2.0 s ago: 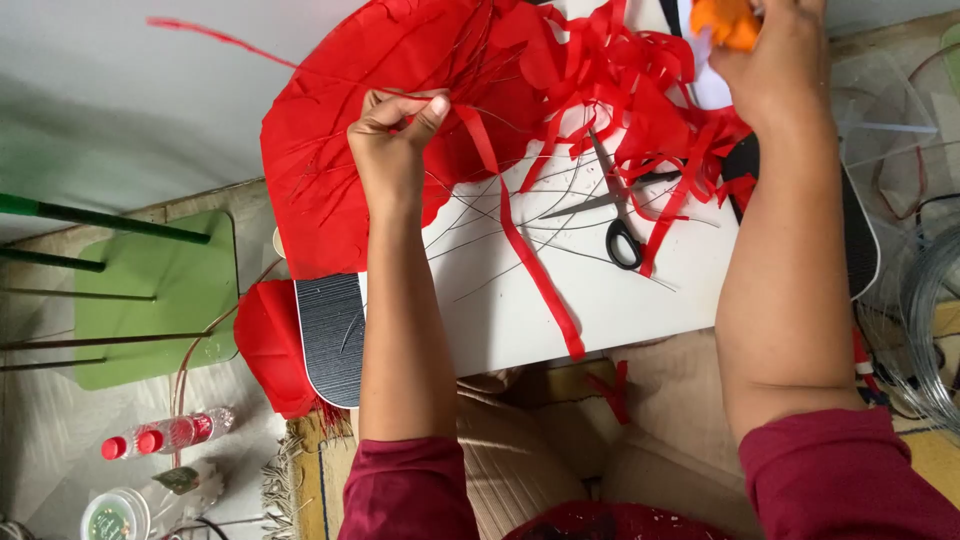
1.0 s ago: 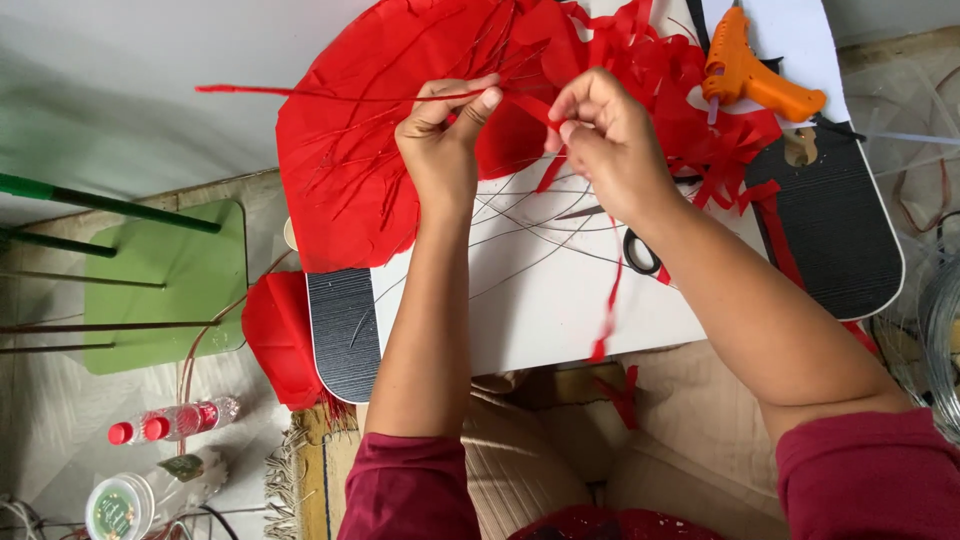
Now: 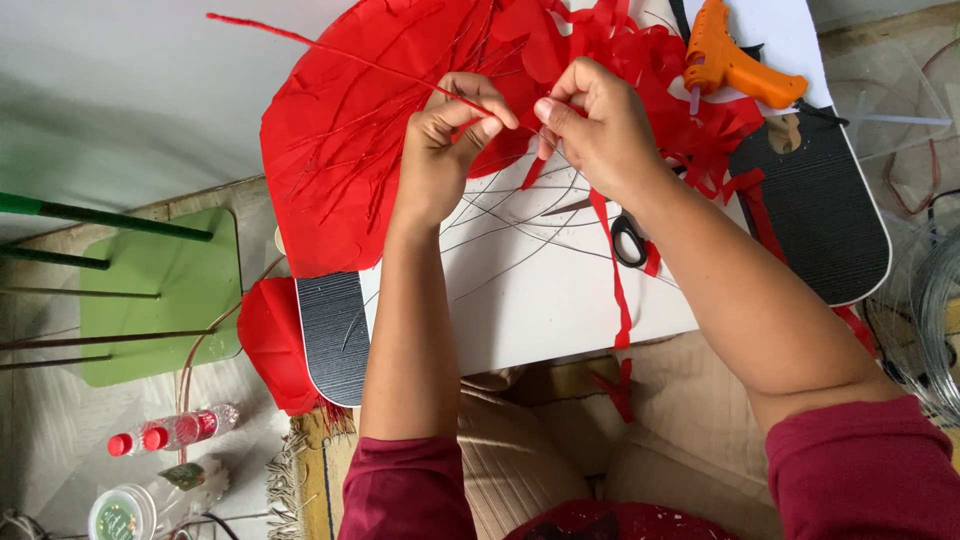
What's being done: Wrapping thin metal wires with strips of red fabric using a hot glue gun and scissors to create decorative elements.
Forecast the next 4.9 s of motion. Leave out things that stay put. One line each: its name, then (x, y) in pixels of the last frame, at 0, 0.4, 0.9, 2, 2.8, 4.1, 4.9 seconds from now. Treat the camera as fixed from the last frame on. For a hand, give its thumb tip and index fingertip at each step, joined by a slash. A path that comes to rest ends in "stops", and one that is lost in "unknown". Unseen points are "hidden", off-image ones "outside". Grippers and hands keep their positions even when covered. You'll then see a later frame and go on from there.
thin wire wrapped in red fabric: (405, 75) (449, 74) (452, 72) (442, 64) (447, 56) (404, 123) (444, 81)
long red fabric strip: (614, 262) (604, 249) (599, 252) (586, 249) (598, 248) (597, 250) (589, 256)
left hand: (507, 124)/(514, 126) (512, 105)/(504, 111) (494, 101)/(484, 55) (482, 95)/(464, 32) (502, 106)/(500, 66) (316, 79)/(324, 65) (424, 88)/(416, 71)
right hand: (540, 109)/(552, 109) (545, 107)/(557, 109) (534, 122)/(550, 127) (533, 121)/(553, 120) (535, 125)/(525, 122) (512, 170)/(515, 185) (542, 124)/(543, 135)

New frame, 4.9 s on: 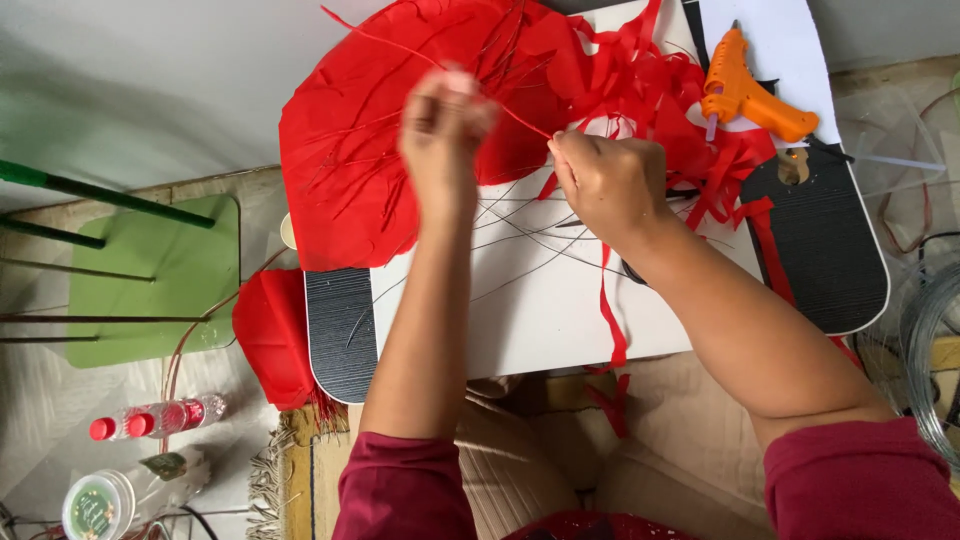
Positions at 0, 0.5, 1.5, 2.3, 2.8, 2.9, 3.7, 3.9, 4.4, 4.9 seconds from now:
orange hot glue gun: (744, 91) (744, 91) (744, 91) (744, 91) (744, 91) (744, 91) (744, 91) (744, 91) (757, 47) (645, 83)
thin wire wrapped in red fabric: (474, 89) (434, 139) (469, 82) (453, 85) (464, 125) (441, 112) (362, 123) (371, 116) (371, 119) (386, 119)
long red fabric strip: (605, 270) (611, 262) (602, 266) (620, 261) (646, 280) (663, 271) (637, 217) (602, 230) (587, 229) (571, 210)
left hand: (453, 94)/(446, 77) (338, 86)/(334, 70) (530, 113)/(524, 103) (552, 117)/(550, 121) (547, 109)/(548, 102) (520, 95)/(519, 97) (410, 86)/(410, 84) (433, 79)/(431, 78) (439, 83)/(438, 76) (453, 79)/(452, 70)
right hand: (567, 137)/(568, 148) (533, 181)/(532, 197) (560, 141)/(562, 145) (566, 126)/(568, 124) (584, 122)/(581, 103) (608, 117)/(596, 88) (870, 370)/(852, 382) (919, 220)/(935, 203) (778, 95)/(788, 52) (613, 128)/(624, 111)

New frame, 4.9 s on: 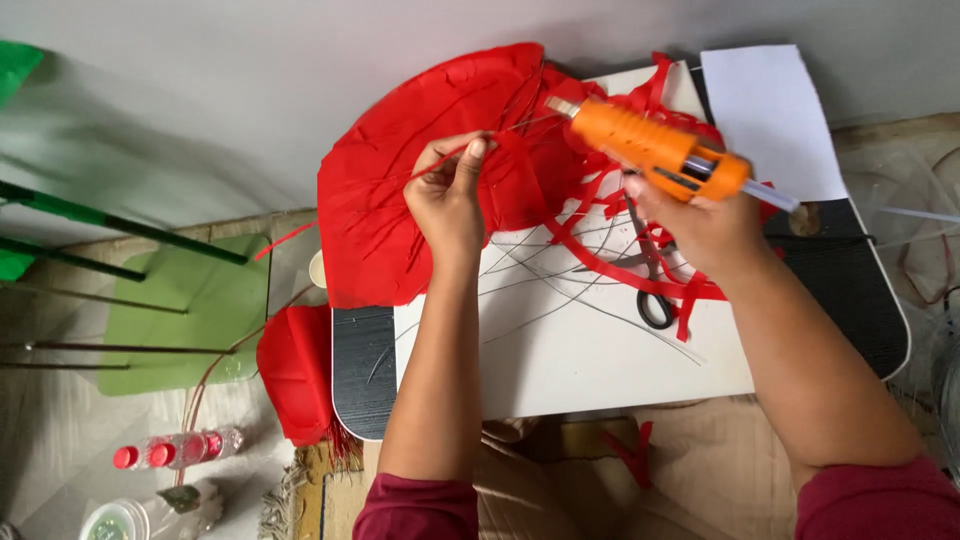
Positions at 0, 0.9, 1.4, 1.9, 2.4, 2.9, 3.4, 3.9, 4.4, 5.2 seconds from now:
orange hot glue gun: (657, 148) (628, 170) (627, 171) (632, 173) (629, 169) (754, 97) (740, 132) (752, 159) stops
thin wire wrapped in red fabric: (420, 172) (443, 173) (442, 175) (443, 175) (442, 176) (449, 169) (455, 169) (485, 177) (483, 181) (492, 177)
long red fabric strip: (588, 260) (595, 261) (595, 263) (598, 262) (600, 263) (610, 269) (604, 271) (597, 262) (591, 259) (609, 270)
left hand: (482, 140)/(481, 132) (513, 143)/(509, 135) (510, 143)/(506, 137) (510, 143)/(506, 139) (509, 144)/(505, 138) (503, 144)/(503, 144) (513, 151)/(518, 148) (555, 165)/(553, 159) (555, 165)/(553, 160) (568, 190)/(571, 187)
right hand: (628, 186)/(638, 172) (604, 192)/(623, 174) (611, 186)/(636, 167) (622, 180)/(645, 171) (630, 180)/(647, 174) (742, 119)/(776, 84) (761, 131)/(760, 100) (588, 212)/(613, 154) (590, 195)/(613, 142) (602, 186)/(611, 185)

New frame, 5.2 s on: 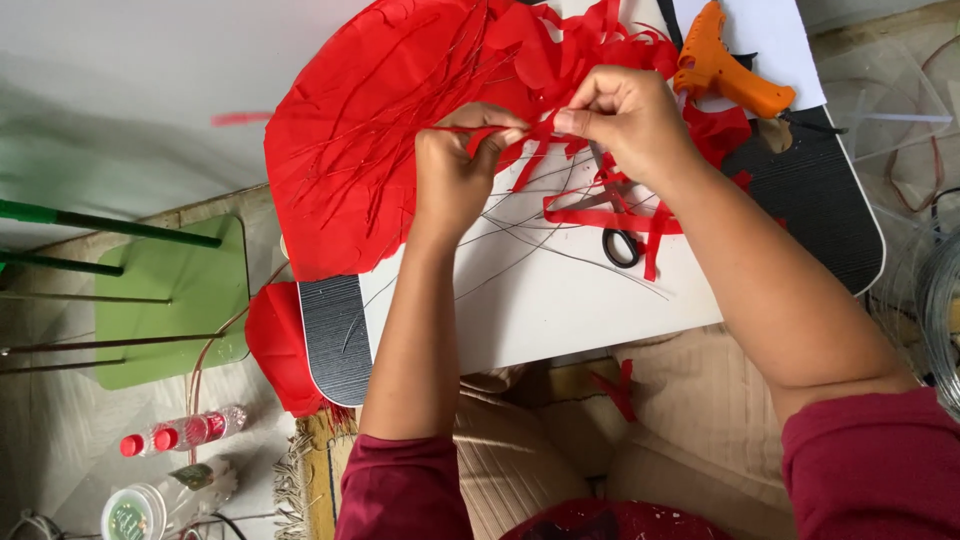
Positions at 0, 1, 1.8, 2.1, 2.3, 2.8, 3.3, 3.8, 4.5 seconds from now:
thin wire wrapped in red fabric: (435, 129) (426, 101) (464, 93) (446, 91) (450, 87) (429, 95) (483, 80) (424, 100) (421, 146)
long red fabric strip: (573, 216) (568, 219) (562, 218) (559, 214) (556, 216) (561, 212) (556, 217) (545, 208) (653, 234)
left hand: (516, 132)/(519, 128) (529, 125)/(531, 105) (506, 121)/(506, 80) (493, 113)/(484, 124) (494, 114)/(488, 79) (473, 104)/(468, 102) (519, 132)/(522, 88) (403, 91)/(408, 92) (340, 95)/(364, 81)
right hand: (558, 124)/(567, 121) (552, 137)/(554, 142) (540, 142)/(536, 149) (538, 142)/(538, 147) (532, 154)/(532, 166) (545, 136)/(547, 142) (537, 160)/(529, 163) (534, 150)/(551, 173) (523, 207)/(534, 217)

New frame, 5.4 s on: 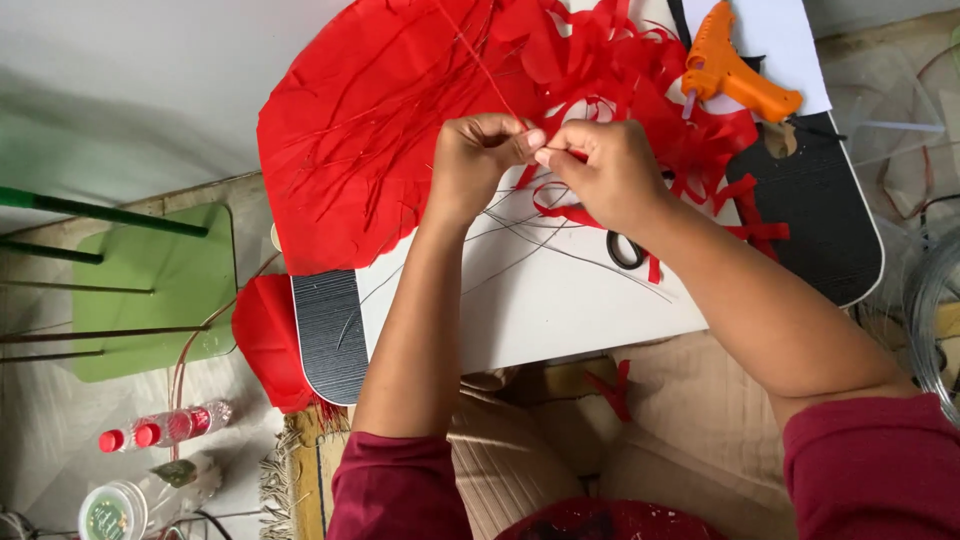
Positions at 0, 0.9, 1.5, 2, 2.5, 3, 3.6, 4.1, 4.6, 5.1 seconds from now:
orange hot glue gun: (727, 72) (727, 72) (727, 72) (716, 57) (755, 15) (637, 79) (610, 89) stops
thin wire wrapped in red fabric: (487, 75) (493, 75) (388, 99) (389, 109) (387, 106) (375, 110) (386, 120) (385, 121) (385, 127) (386, 136)
long red fabric strip: (562, 212) (588, 214) (599, 196) (625, 218) stops
left hand: (546, 137)/(536, 147) (530, 139)/(530, 153) (510, 105)/(515, 100) (495, 92)/(494, 73) (474, 85)/(474, 70) (455, 81)/(456, 68) (477, 86)/(470, 69) (471, 82)/(464, 63) (475, 82)/(467, 64) (478, 84)/(471, 65)
right hand: (549, 156)/(550, 168) (551, 152)/(555, 169) (556, 136)/(558, 127) (757, 77)/(789, 30) (774, 53)/outside (635, 134)/(628, 100) (602, 140)/(603, 106) (607, 132)/(608, 93) stops

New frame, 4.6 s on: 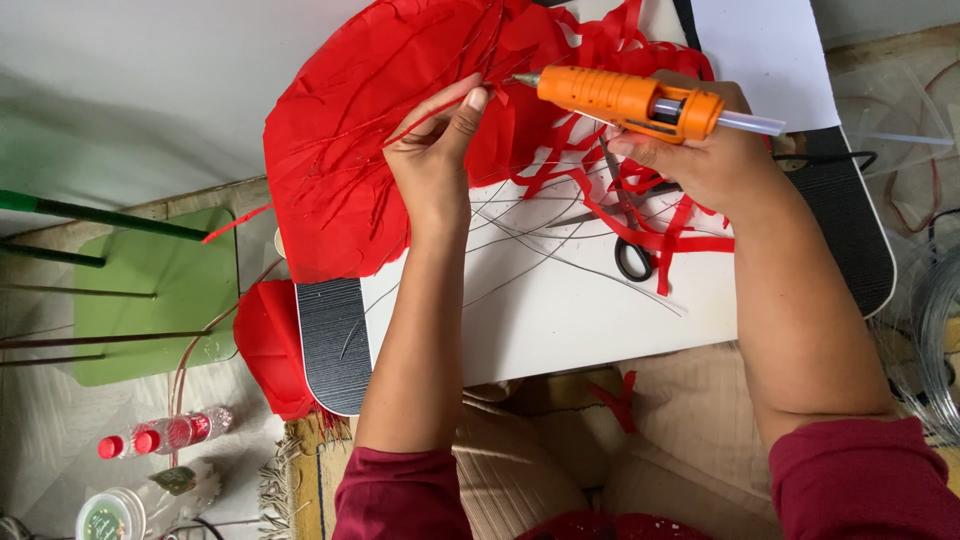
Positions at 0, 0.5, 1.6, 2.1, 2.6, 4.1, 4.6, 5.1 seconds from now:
orange hot glue gun: (626, 100) (621, 101) (634, 85) (713, 63) (748, 76) stops
thin wire wrapped in red fabric: (390, 141) (391, 150) (391, 154) (401, 135) (433, 152) (419, 136) (418, 108) (408, 101)
left hand: (481, 98)/(474, 79) (485, 100)/(477, 80) (481, 99)/(474, 81) (478, 100)/(474, 81) (521, 111)/(510, 91) (548, 155)/(551, 146) (551, 156)/(553, 117) (544, 149)/(542, 142)
right hand: (613, 148)/(619, 113) (610, 146)/(616, 111) (634, 127)/(637, 89) (732, 107)/(745, 57) (551, 151)/(565, 119) (590, 150)/(569, 152) (573, 163)/(575, 163) (569, 154)/(567, 154)

